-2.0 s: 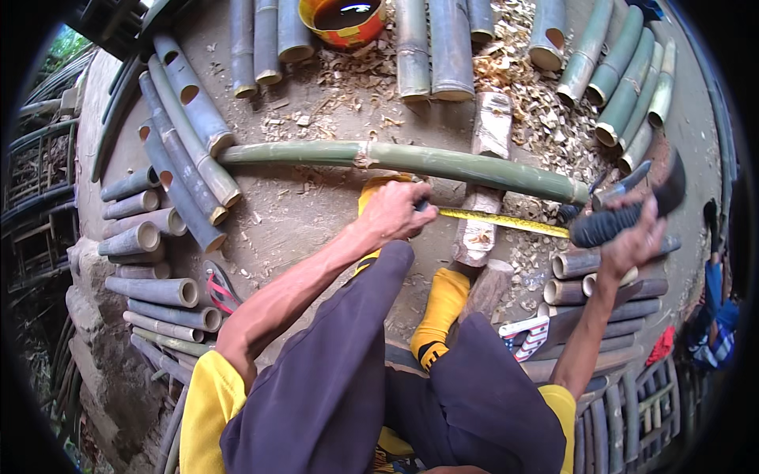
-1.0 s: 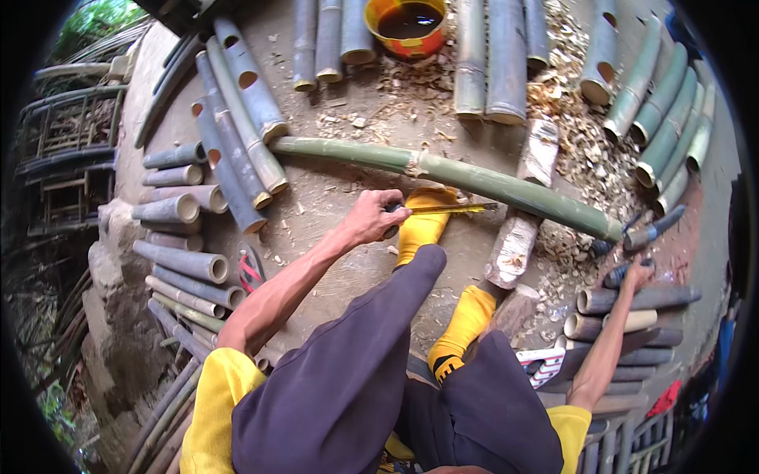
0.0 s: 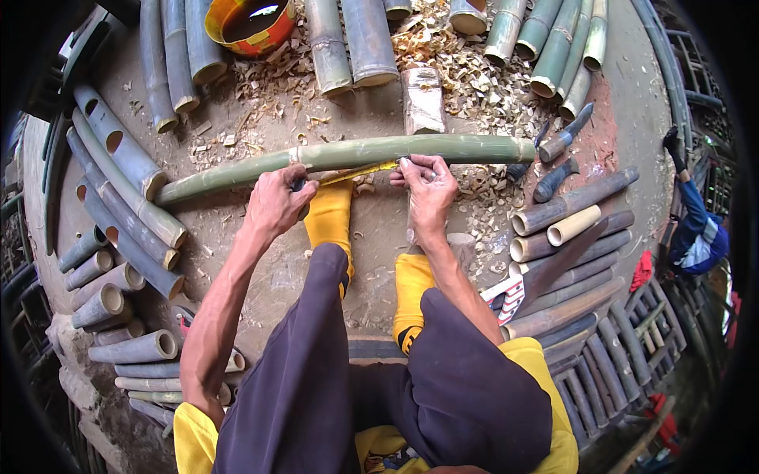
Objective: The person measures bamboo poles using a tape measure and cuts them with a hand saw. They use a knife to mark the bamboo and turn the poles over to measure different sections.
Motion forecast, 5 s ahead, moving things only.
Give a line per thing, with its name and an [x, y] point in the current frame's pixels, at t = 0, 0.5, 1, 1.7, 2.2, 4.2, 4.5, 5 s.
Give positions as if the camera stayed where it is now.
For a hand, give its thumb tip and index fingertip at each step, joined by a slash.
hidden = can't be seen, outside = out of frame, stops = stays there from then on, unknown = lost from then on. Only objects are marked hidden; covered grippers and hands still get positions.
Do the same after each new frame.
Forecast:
tape measure: [296, 186] [246, 189] [206, 194] [205, 197] [204, 193] [204, 194] [201, 200] [202, 203]
left hand: [313, 182]/[299, 183] [264, 181]/[243, 173] [222, 187]/[203, 174] [221, 192]/[201, 174] [217, 189]/[202, 173] [214, 192]/[201, 180] [214, 193]/[202, 176] [218, 192]/[194, 169]
right hand: [407, 160]/[410, 159] [414, 158]/[415, 159] [420, 156]/[423, 157] stops

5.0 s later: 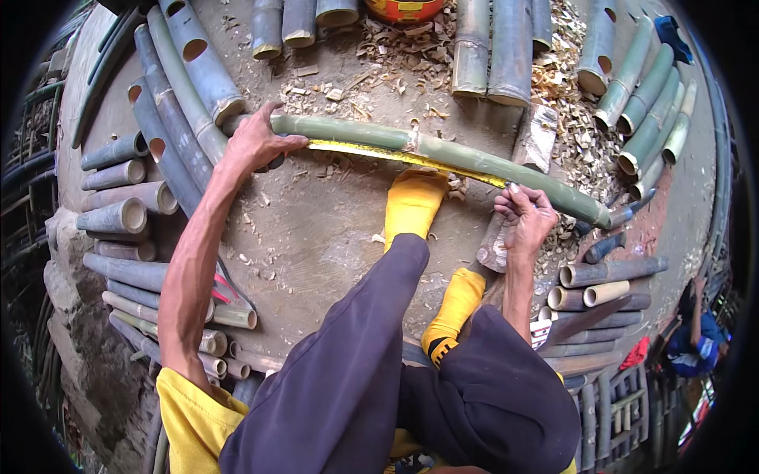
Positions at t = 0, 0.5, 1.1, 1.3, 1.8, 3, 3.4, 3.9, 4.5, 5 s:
long green bamboo pole: [427, 146] [427, 146] [408, 145] [419, 140] [430, 146] [451, 156] [444, 156] stops
tape measure: [282, 147] [284, 144] [321, 219] [323, 213] [326, 224] [326, 224] [382, 226] [464, 229] [366, 185] [343, 148]
left hand: [302, 142]/[279, 108] [305, 140]/[283, 106] [340, 215]/[327, 223] [342, 215]/[329, 221] [408, 184]/[410, 170] [461, 180]/[473, 151] [361, 217]/[367, 188] [447, 256]/[460, 210] [383, 195]/[362, 184] [360, 146]/[342, 115]
right hand: [517, 186]/[519, 188] [517, 187]/[520, 188] [486, 186]/[491, 154] [500, 187]/[497, 153] [503, 256]/[516, 214] [474, 227]/[519, 212] [481, 232]/[516, 216] [473, 248]/[482, 224] [494, 225]/[498, 220] [524, 202]/[530, 201]

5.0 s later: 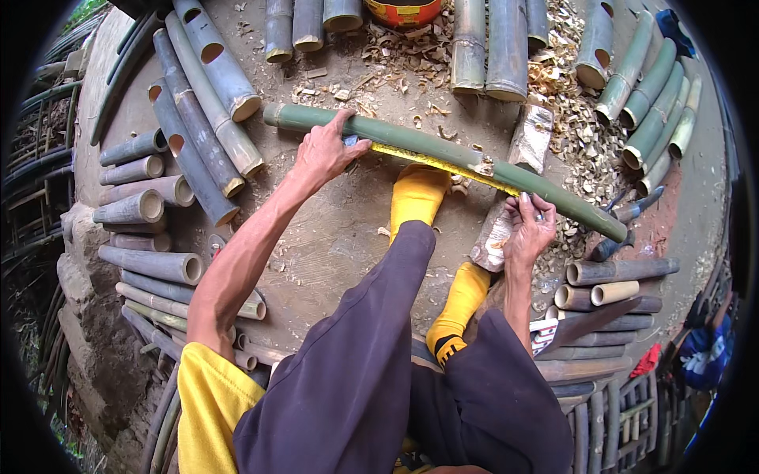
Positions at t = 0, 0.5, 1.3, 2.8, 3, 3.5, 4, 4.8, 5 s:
tape measure: [351, 143] [353, 142] [355, 137] [345, 138] [344, 136] [352, 135] [464, 193] [489, 223] [515, 259]
left hand: [367, 143]/[351, 114] [372, 143]/[353, 117] [371, 139]/[354, 116] [354, 137]/[345, 114] [356, 136]/[346, 113] [362, 140]/[353, 114] [470, 196]/[446, 185] [499, 225]/[478, 221] [524, 236]/[519, 220]
right hand: [527, 196]/[533, 196] [523, 195]/[529, 197] [522, 196]/[528, 198] [517, 193]/[520, 198] [515, 193]/[519, 196] [523, 200]/[527, 204] [614, 245]/[616, 248] [527, 236]/[526, 235] [529, 242]/[529, 225]

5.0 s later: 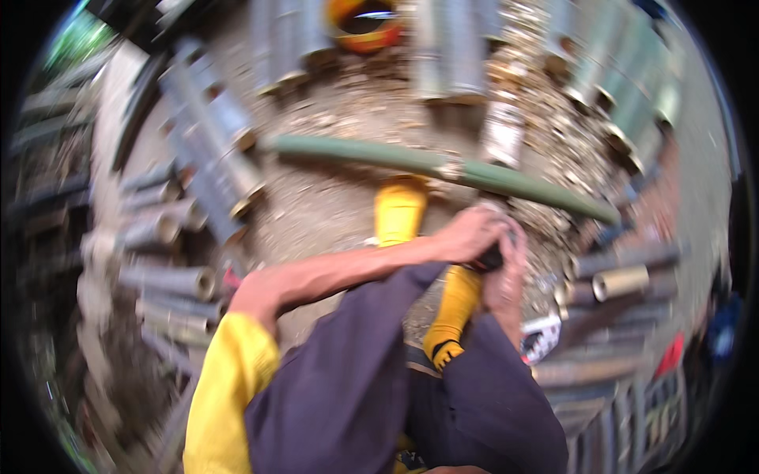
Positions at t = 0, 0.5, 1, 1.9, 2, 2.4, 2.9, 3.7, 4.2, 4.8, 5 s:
tape measure: [489, 254] [517, 270] [510, 267] [527, 309] [519, 315] hidden hidden hidden hidden hidden hidden
hand saw with flag-pattern handle: [572, 328] [572, 328] [572, 328] [572, 328] [572, 328] [572, 328] [577, 329] [579, 309] [579, 309] [579, 309] [572, 308]
blue-gray bamboo tube with two holes: [216, 92] [216, 92] [198, 112] [225, 85] stops
pale gray-green bamboo tube: [216, 136] [216, 136] [216, 136] [225, 124] [200, 125] [210, 81] [215, 99] [215, 93] [212, 104] [217, 112] [217, 112]
left hand: [499, 232]/[495, 218] [388, 168]/[371, 140] [254, 134]/[246, 142] [251, 162]/[248, 163] [237, 146]/[237, 147] [242, 90]/[243, 91] [253, 123]/[253, 121] [262, 117]/[252, 116] [263, 142]/[251, 149] [411, 187]/[429, 149] [423, 178]/[434, 157]
right hand: [503, 236]/[505, 221] [520, 257]/[531, 241] [515, 257]/[528, 242] [523, 299]/[541, 284] [516, 309]/[534, 294] [493, 340]/[513, 332] [478, 354]/[499, 345] [469, 178]/[455, 163] [450, 250]/[497, 218] [538, 302]/[540, 303] [528, 299]/[523, 297]

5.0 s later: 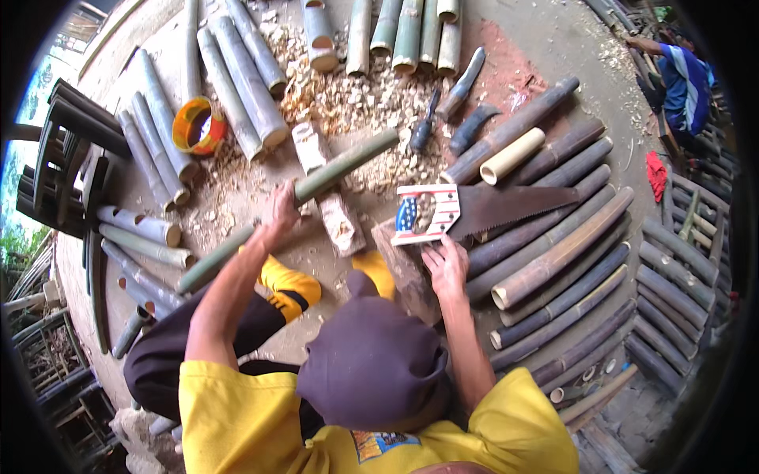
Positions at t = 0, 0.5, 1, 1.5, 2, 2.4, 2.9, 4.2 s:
long green bamboo pole: [294, 196] [293, 202] [263, 231] [268, 216] [269, 220] [280, 208] [289, 203] [289, 203]
hand saw with flag-pattern handle: [477, 210] [503, 202] [503, 202] [465, 163] [429, 171] [413, 205] stops
left hand: [299, 208]/[295, 188] [304, 208]/[300, 197] [309, 213]/[304, 199] [323, 206]/[312, 177] [443, 209]/[441, 208] [363, 151]/[357, 151] [383, 156]/[364, 166] [369, 166]/[364, 163]
right hand: [443, 236]/[444, 239] [434, 247]/[440, 240] [469, 242]/[475, 236] [477, 269]/[477, 252] [445, 285]/[449, 237] [444, 283]/[459, 250] [444, 291]/[456, 261] [443, 286]/[452, 262]

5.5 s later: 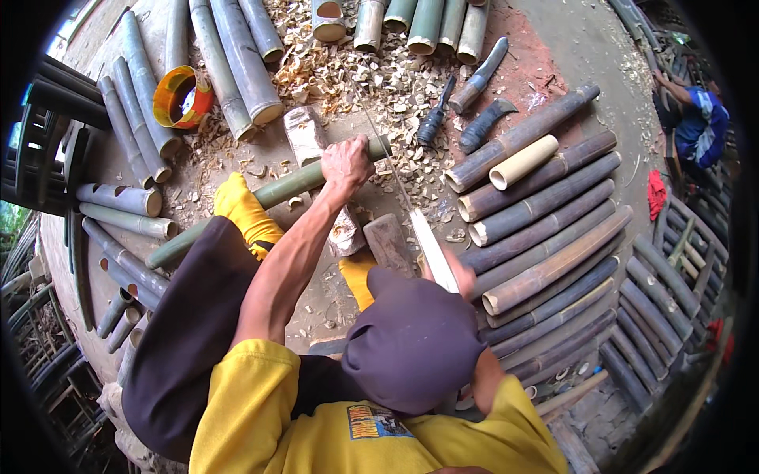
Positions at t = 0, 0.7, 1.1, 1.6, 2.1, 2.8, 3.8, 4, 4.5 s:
long green bamboo pole: [275, 192] [267, 194] [268, 194] [266, 196] [269, 194] [273, 193] [263, 199] [254, 194] [259, 201]
hand saw with flag-pattern handle: [403, 193] [417, 257] [412, 234] [418, 253] [418, 247] [395, 180] [569, 235] [551, 212] [551, 212]
left hand: [360, 157]/[358, 149] [353, 160]/[349, 153] [353, 157]/[351, 151] [355, 161]/[350, 152] [354, 158]/[351, 151] [358, 159]/[355, 151] [308, 174]/[302, 138] [259, 211]/[251, 181] [264, 207]/[258, 189]
right hand: [427, 274]/[434, 256] [451, 351]/[456, 326] [450, 326]/[454, 308] [446, 332]/[452, 318] [451, 344]/[457, 326] [419, 249]/[424, 231] [534, 287]/[555, 267] [475, 258]/[488, 223] [395, 131]/[382, 122]

